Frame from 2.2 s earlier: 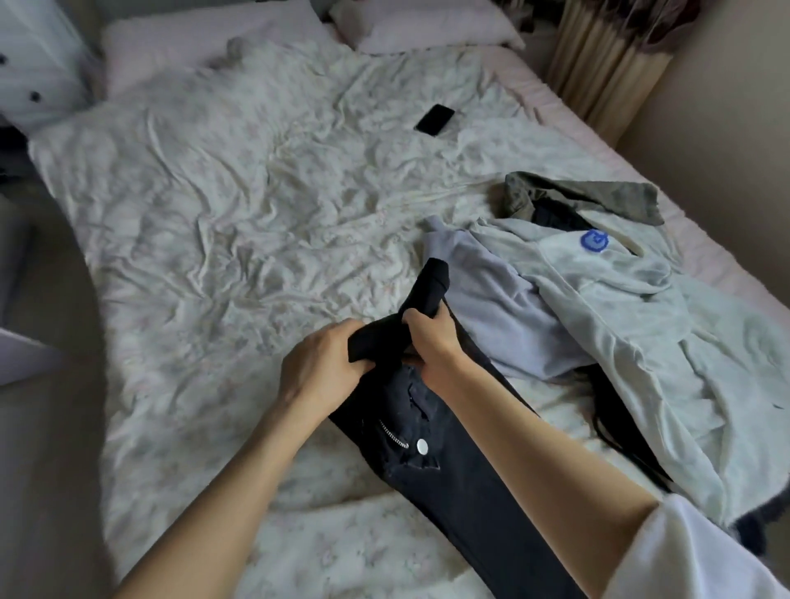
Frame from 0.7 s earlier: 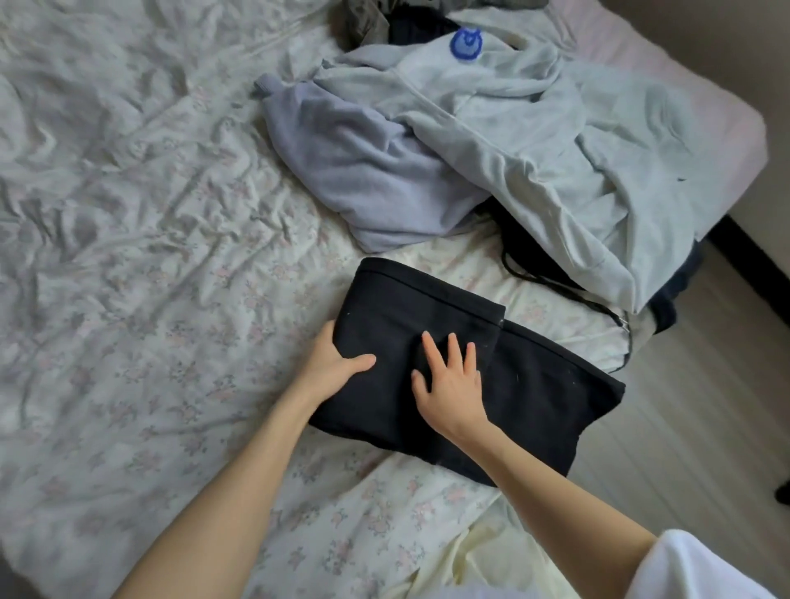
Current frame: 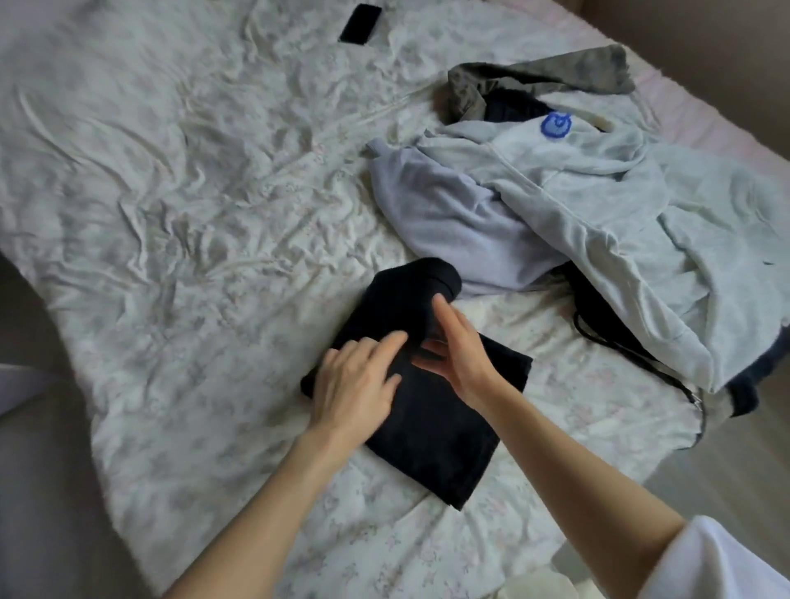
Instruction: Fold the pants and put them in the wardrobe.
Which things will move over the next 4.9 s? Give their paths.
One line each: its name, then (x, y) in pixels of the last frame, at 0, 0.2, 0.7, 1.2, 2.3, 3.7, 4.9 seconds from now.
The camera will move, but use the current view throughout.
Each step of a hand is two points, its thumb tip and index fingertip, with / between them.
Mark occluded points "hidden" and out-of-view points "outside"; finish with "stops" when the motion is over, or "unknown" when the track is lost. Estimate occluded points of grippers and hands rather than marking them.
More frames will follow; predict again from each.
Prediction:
black pants: (417, 383) (424, 376) (442, 393) (439, 397) (331, 402) hidden hidden
left hand: (394, 386)/(398, 336) (457, 414)/(469, 383) (444, 448)/(446, 400) (430, 435)/(411, 406) (279, 437)/(191, 478) unknown
right hand: (429, 297)/(424, 300) (460, 356)/(476, 350) (524, 416)/(532, 401) (457, 386)/(449, 354) (367, 348)/(361, 290) unknown

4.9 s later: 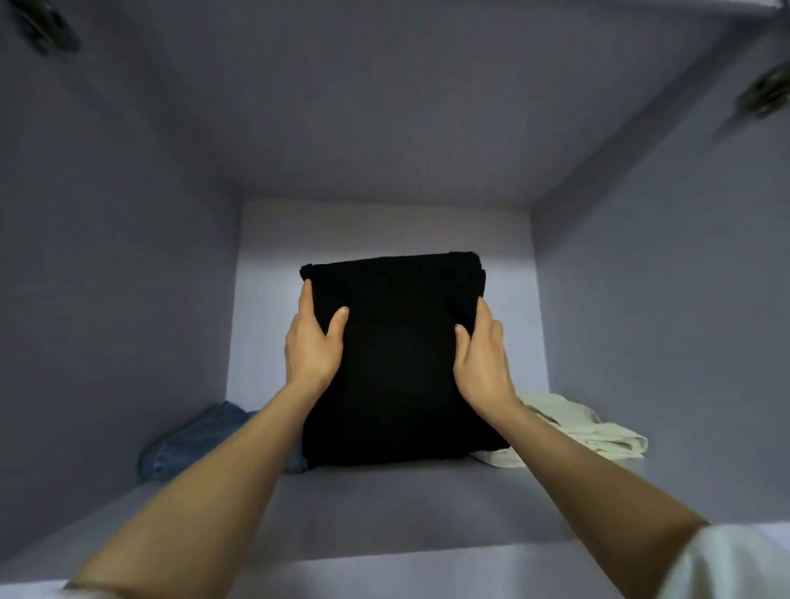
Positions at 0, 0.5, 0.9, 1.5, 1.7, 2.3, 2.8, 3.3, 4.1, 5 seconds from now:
black pants: (397, 361) (394, 413) (403, 408) (445, 446) (445, 446) hidden hidden hidden hidden hidden
left hand: (344, 306)/(307, 273) (363, 374)/(344, 371) (369, 398)/(360, 380) (320, 445)/(314, 404) outside/(228, 549) unknown
right hand: (459, 322)/(476, 289) (433, 378)/(439, 361) (409, 381)/(410, 371) (415, 428)/(395, 419) (371, 582)/(354, 581) unknown

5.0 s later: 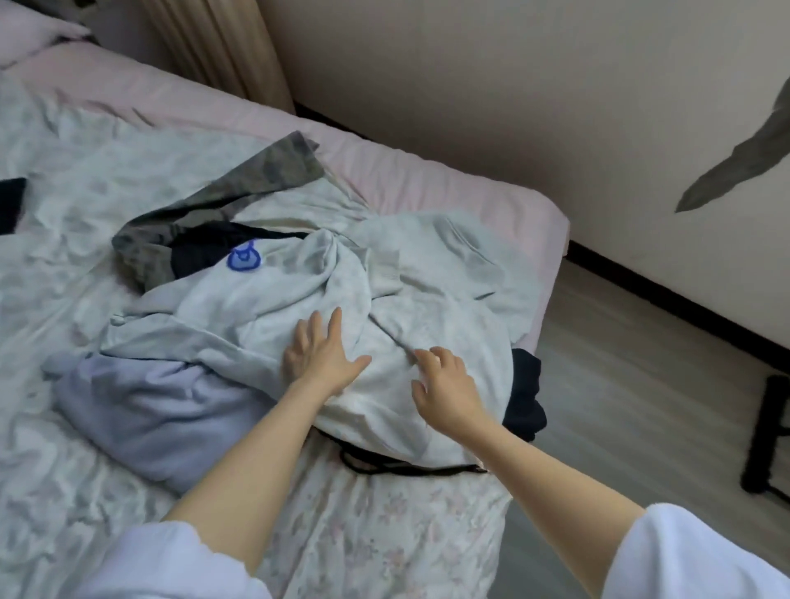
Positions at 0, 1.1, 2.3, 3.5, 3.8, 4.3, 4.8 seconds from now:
light gray hoodie with blue print: (364, 321) outside outside outside outside outside outside
left hand: (367, 353)/(333, 307) outside outside outside outside outside outside
right hand: (417, 376)/(419, 342) outside outside outside outside outside outside

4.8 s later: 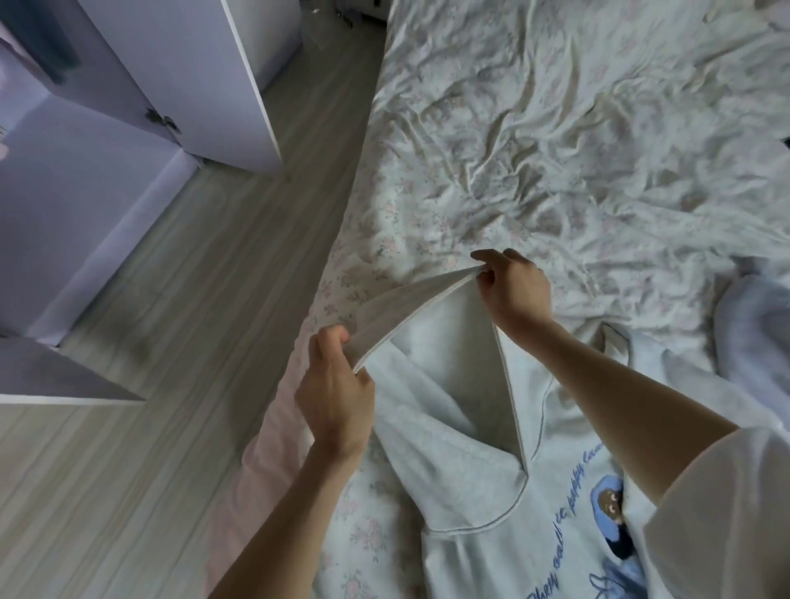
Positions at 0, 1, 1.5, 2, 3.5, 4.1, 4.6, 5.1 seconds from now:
light gray hoodie with blue print: (580, 482) (584, 484) (564, 483) (587, 508) (680, 576) outside outside outside
left hand: (345, 377)/(344, 339) (402, 405)/(353, 375) (359, 398)/(352, 399) (355, 401)/(354, 411) outside/(483, 592) outside outside outside
right hand: (489, 265)/(474, 245) (457, 272)/(466, 296) (486, 317)/(478, 313) (470, 343)/(485, 317) outside outside outside outside

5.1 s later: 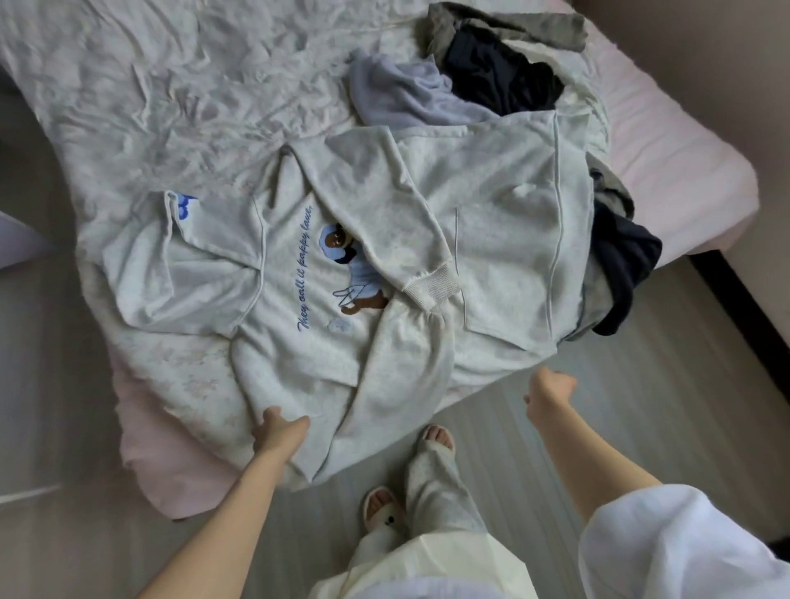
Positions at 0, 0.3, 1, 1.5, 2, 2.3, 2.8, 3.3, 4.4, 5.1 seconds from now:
light gray hoodie with blue print: (389, 272) (389, 272) (417, 210) (428, 168) (402, 210) (399, 226) (389, 230) (385, 228) (399, 225) (386, 218)
left hand: (304, 416)/(274, 408) (308, 345)/(296, 337) (354, 148)/(349, 119) (378, 114)/(370, 96) (354, 173)/(329, 160) (373, 225)/(364, 227) (397, 266)/(389, 273) (385, 316)/(385, 320) (391, 275)/(383, 267) (366, 250)/(360, 238)
right hand: (537, 373)/(548, 376) (495, 308)/(502, 296) (489, 131)/(489, 118) (511, 83)/(514, 90) (453, 189)/(448, 183) (443, 254)/(448, 259) (505, 257)/(515, 248) (424, 289)/(425, 295) (518, 217)/(536, 213) (551, 173)/(556, 167)

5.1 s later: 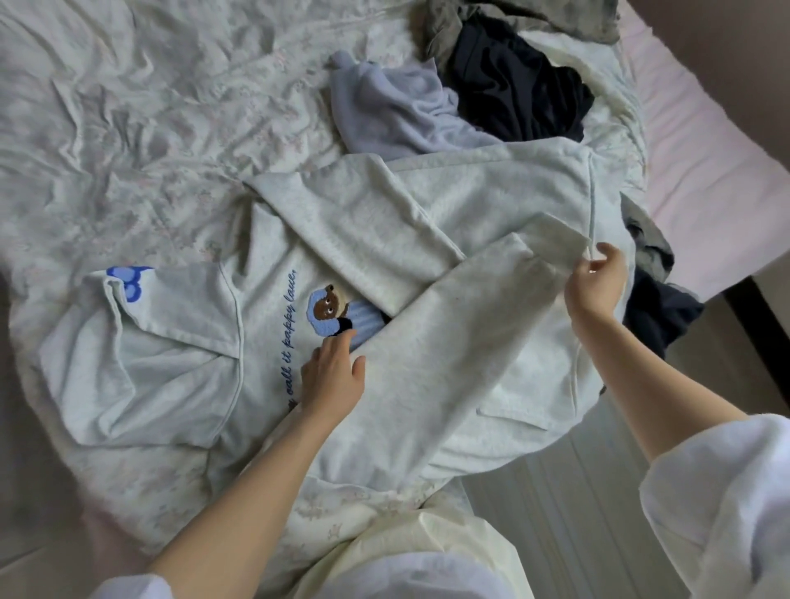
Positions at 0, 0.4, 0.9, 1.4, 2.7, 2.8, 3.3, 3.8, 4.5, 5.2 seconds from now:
light gray hoodie with blue print: (383, 315) (386, 317) (385, 321) (370, 324) (379, 313) (394, 315) (406, 299) (413, 297) (415, 292) (419, 290)
left hand: (360, 350)/(352, 329) (329, 431)/(324, 388) (275, 414)/(254, 385) (70, 404)/(63, 425) (279, 386)/(271, 348) (289, 393)/(275, 352) (322, 348)/(300, 297) (359, 412)/(349, 365) (363, 395)/(362, 381) (419, 390)/(411, 339)
right hand: (588, 258)/(593, 244) (449, 349)/(442, 334) (388, 356)/(391, 341) (289, 363)/(295, 337) (367, 260)/(364, 260) (376, 270)/(373, 273) (383, 304)/(380, 310) (331, 265)/(341, 245) (379, 237)/(387, 226) (369, 253)/(360, 260)

